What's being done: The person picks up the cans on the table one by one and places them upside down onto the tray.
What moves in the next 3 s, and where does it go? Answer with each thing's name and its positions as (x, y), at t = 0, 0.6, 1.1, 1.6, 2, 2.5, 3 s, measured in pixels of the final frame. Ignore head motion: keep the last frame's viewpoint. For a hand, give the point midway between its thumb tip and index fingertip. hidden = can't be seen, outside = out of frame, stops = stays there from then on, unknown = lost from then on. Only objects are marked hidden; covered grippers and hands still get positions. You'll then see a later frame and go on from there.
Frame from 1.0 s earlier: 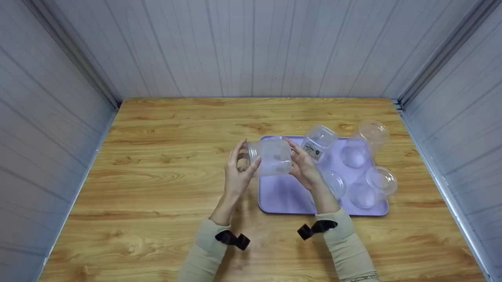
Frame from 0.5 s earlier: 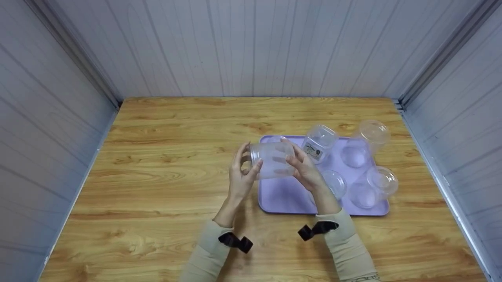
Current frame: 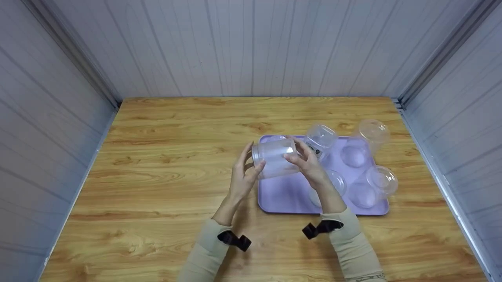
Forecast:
clear plastic jar: (275, 158) (280, 161) (281, 166) (284, 173) (284, 178) (282, 181) (281, 184)
left hand: (256, 150) (254, 148) (246, 146) (239, 144) (233, 140) (224, 132) (216, 123)
right hand: (285, 145) (285, 148) (279, 158) (278, 165) (275, 171) (272, 173) (269, 177)

